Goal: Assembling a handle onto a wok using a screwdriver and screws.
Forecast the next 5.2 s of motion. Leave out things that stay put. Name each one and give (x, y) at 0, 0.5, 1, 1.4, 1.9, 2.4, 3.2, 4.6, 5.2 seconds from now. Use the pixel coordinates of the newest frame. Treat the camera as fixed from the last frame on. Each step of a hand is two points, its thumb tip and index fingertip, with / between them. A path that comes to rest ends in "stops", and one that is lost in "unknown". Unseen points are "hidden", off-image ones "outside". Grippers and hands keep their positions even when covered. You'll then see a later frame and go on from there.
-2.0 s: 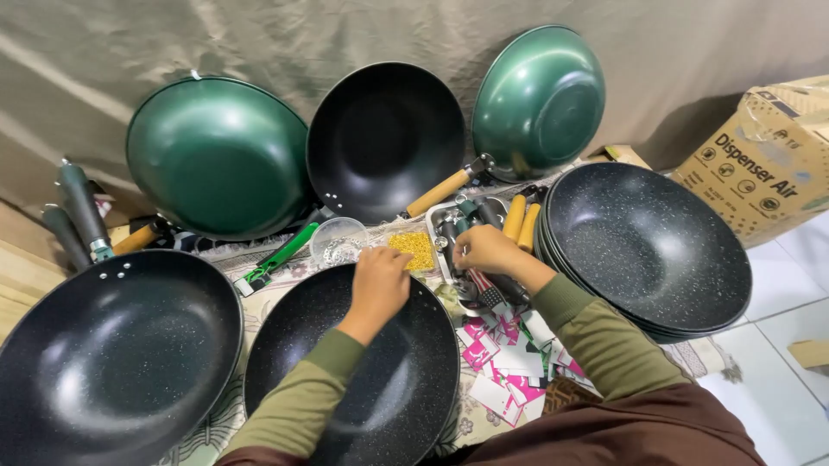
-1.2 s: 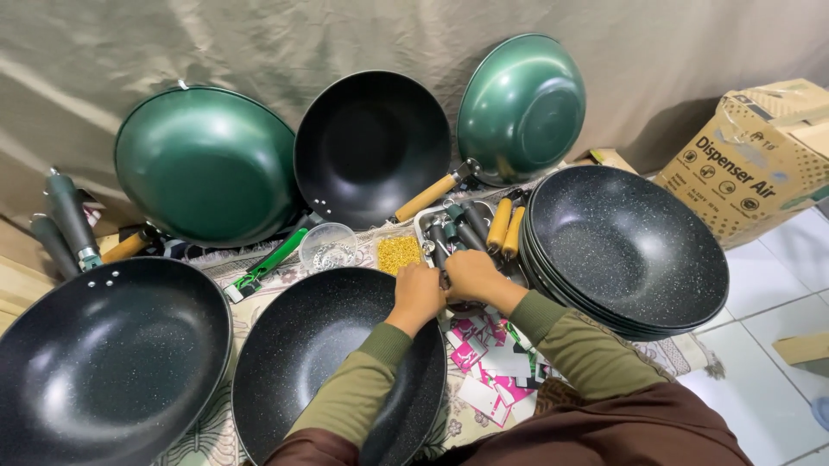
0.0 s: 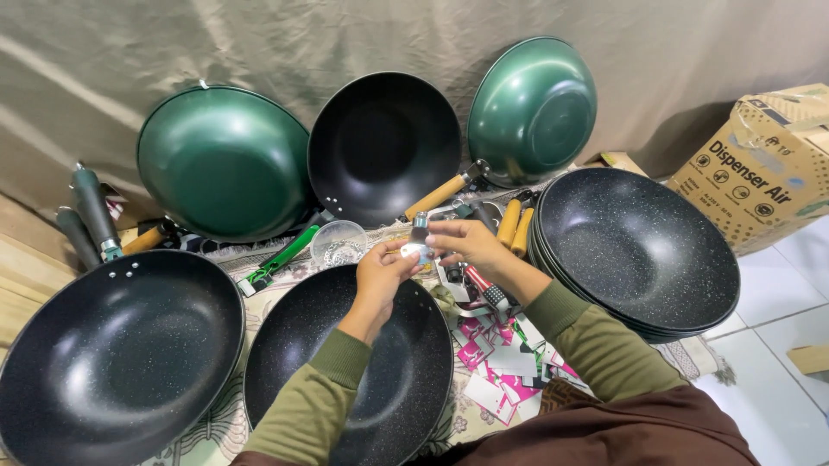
green wok with black speckled interior: (350, 368) (350, 368) (353, 366) (353, 359) (352, 348) (304, 343) stops
wok handle with metal bracket: (420, 238) (431, 245) (423, 270) (426, 261) (382, 246) (305, 271) (300, 289) (305, 296) (308, 300)
left hand: (414, 255)/(403, 243) (418, 269)/(405, 262) (467, 329)/(413, 300) (451, 357)/(436, 315) (364, 339)/(375, 312) (267, 310)/(264, 327) (268, 307)/(255, 338) (297, 326)/(274, 345) (284, 323)/(282, 339)
right hand: (430, 240)/(426, 223) (430, 254)/(429, 245) (422, 275)/(419, 269) (427, 265)/(424, 268) (378, 249)/(370, 251) (299, 280)/(289, 268) (301, 306)/(293, 294) (304, 307)/(301, 300) (303, 308)/(301, 303)

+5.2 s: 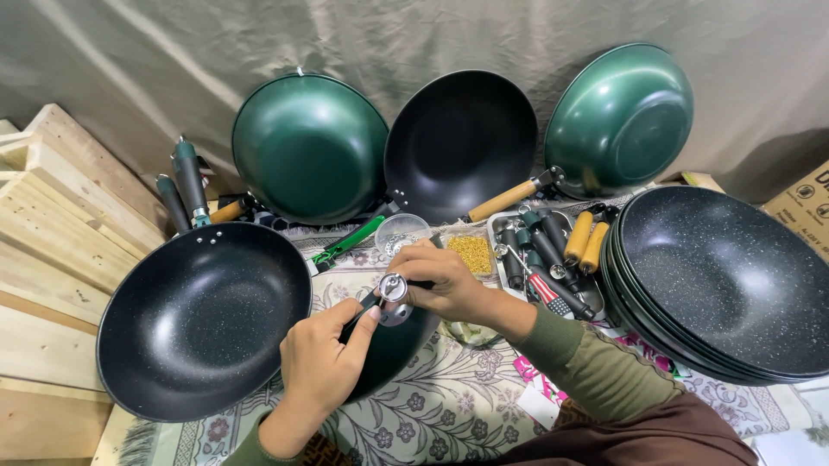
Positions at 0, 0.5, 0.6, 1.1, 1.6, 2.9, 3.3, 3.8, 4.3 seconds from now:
wok handle with metal bracket: (394, 294) (392, 293) (392, 293) (392, 293) (394, 296) (401, 299) (400, 299) (389, 318) (390, 322)
left hand: (370, 314)/(363, 328) (388, 323)/(363, 328) (392, 320)/(361, 330) (387, 316)/(359, 331) (387, 319)/(356, 338) (376, 319)/(366, 334) (375, 321)/(364, 335) (385, 342)/(375, 337) (387, 344)/(376, 340)
right hand: (389, 301)/(388, 296) (391, 300)/(390, 294) (392, 300)/(389, 293) (410, 285)/(393, 272) (416, 315)/(402, 283) (415, 309)/(401, 289) (414, 311)/(402, 289) (404, 326)/(396, 308) (410, 323)/(395, 305)

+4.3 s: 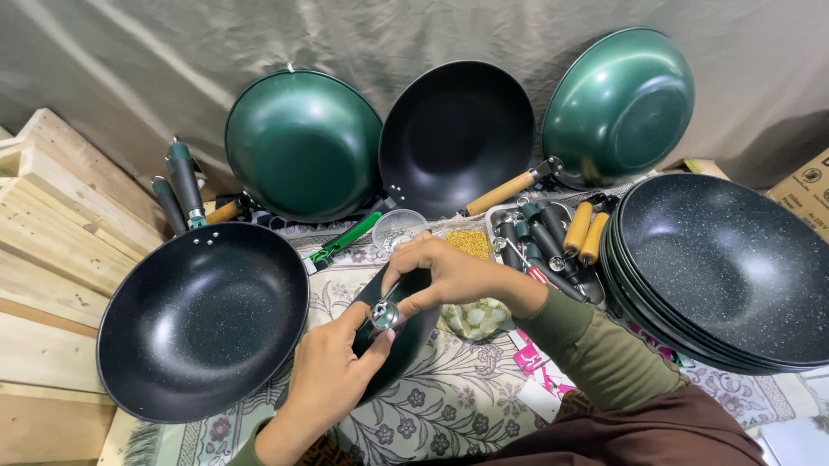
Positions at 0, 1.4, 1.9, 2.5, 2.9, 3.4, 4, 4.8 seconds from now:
green wok with black speckled interior: (392, 334) (394, 334) (392, 332) (370, 304) (363, 297) (376, 296) stops
wok handle with metal bracket: (385, 317) (384, 313) (378, 310) (333, 286) (324, 281) (349, 289) (362, 300) (358, 301)
clear plastic cup of screws: (399, 230) (399, 230) (399, 230) (410, 229) (416, 216) (464, 289) stops
left hand: (383, 340)/(372, 335) (385, 334)/(367, 339) (377, 333)/(372, 327) (348, 307)/(348, 294) (342, 301)/(337, 304) (360, 308)/(356, 307) (369, 319)/(349, 332) (365, 319)/(346, 331)
right hand: (405, 318)/(389, 301) (393, 311)/(388, 298) (388, 303)/(380, 282) (431, 258)/(412, 244) (427, 242)/(431, 241) (475, 304)/(475, 305) (468, 276)/(463, 273) (466, 281)/(463, 284)

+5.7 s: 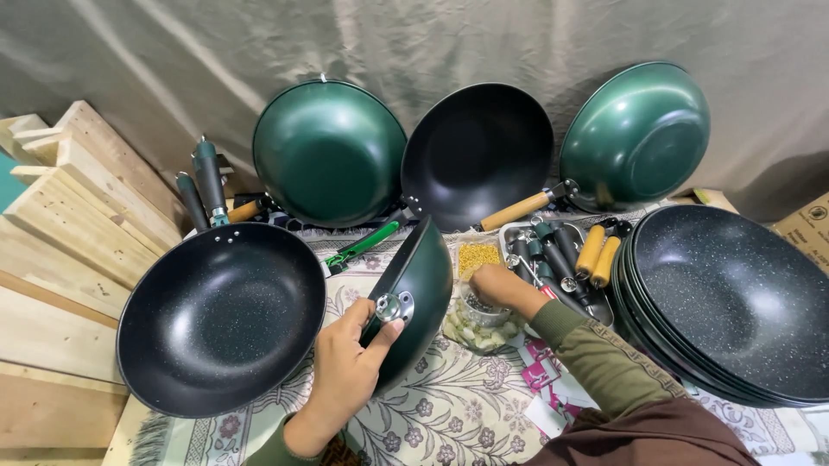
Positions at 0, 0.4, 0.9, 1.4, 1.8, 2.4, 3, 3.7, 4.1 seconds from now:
green wok with black speckled interior: (413, 300) (409, 301) (409, 302) (408, 304) (409, 323) stops
wok handle with metal bracket: (392, 307) (391, 307) (391, 310) (399, 314) (401, 321) stops
left hand: (395, 324)/(386, 328) (395, 324)/(384, 329) (396, 327)/(385, 330) (400, 331)/(390, 332) (403, 336)/(395, 334) stops
right hand: (486, 289)/(480, 295) (490, 294)/(481, 297) (488, 296)/(476, 291) (411, 230)/(405, 224) (399, 305)/(393, 311) (405, 308)/(405, 320) (402, 311)/(408, 315) (401, 314)/(402, 321) (411, 312)/(399, 324)

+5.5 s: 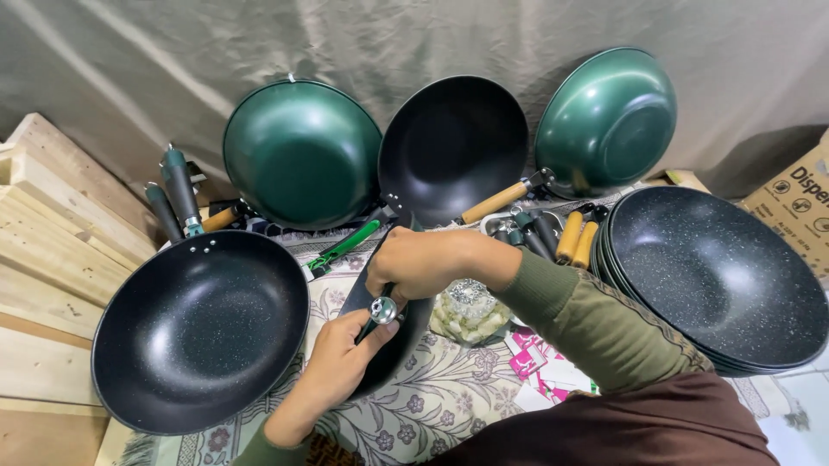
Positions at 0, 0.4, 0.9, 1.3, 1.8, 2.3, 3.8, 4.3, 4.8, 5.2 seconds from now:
green wok with black speckled interior: (386, 321) (387, 286) (390, 277) stops
wok handle with metal bracket: (383, 311) (378, 292) (384, 243) (382, 241) (382, 246) (384, 244) (386, 248) stops
left hand: (393, 324)/(382, 339) (390, 306)/(390, 319) (395, 258)/(394, 279) (395, 254)/(395, 274) (393, 262)/(393, 285) (391, 262)/(393, 282) (392, 264)/(398, 285) (392, 265)/(398, 287) stops
right hand: (402, 302)/(395, 299) (392, 274)/(384, 238) (464, 285)/(459, 285) (463, 286)/(462, 287) (465, 284)/(468, 283) (468, 281)/(470, 281) (404, 259)/(404, 251) (404, 255)/(398, 250) (402, 255)/(405, 253) (406, 273)/(413, 262)

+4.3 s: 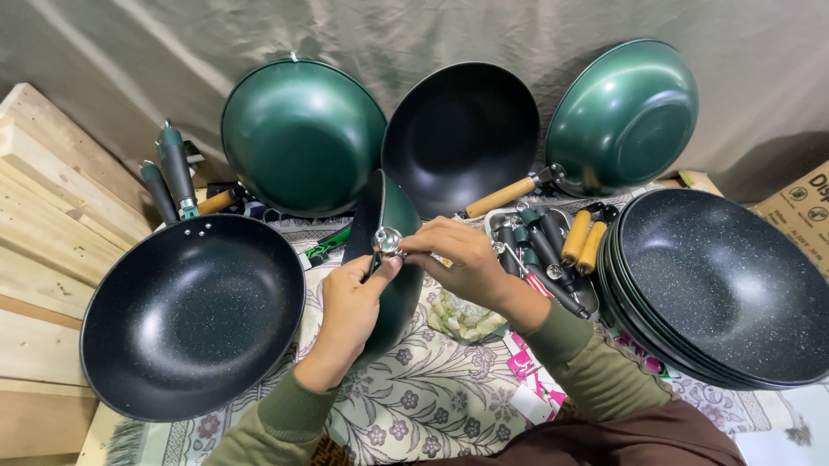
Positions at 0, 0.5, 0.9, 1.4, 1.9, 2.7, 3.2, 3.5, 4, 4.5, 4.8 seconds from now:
right hand: (405, 248)/(399, 243) (402, 248)/(405, 246) (406, 266)/(414, 255) (405, 265)/(413, 260) (407, 255)/(401, 248) (407, 251)/(408, 248) (406, 251)/(402, 251) (407, 256)/(407, 250) stops

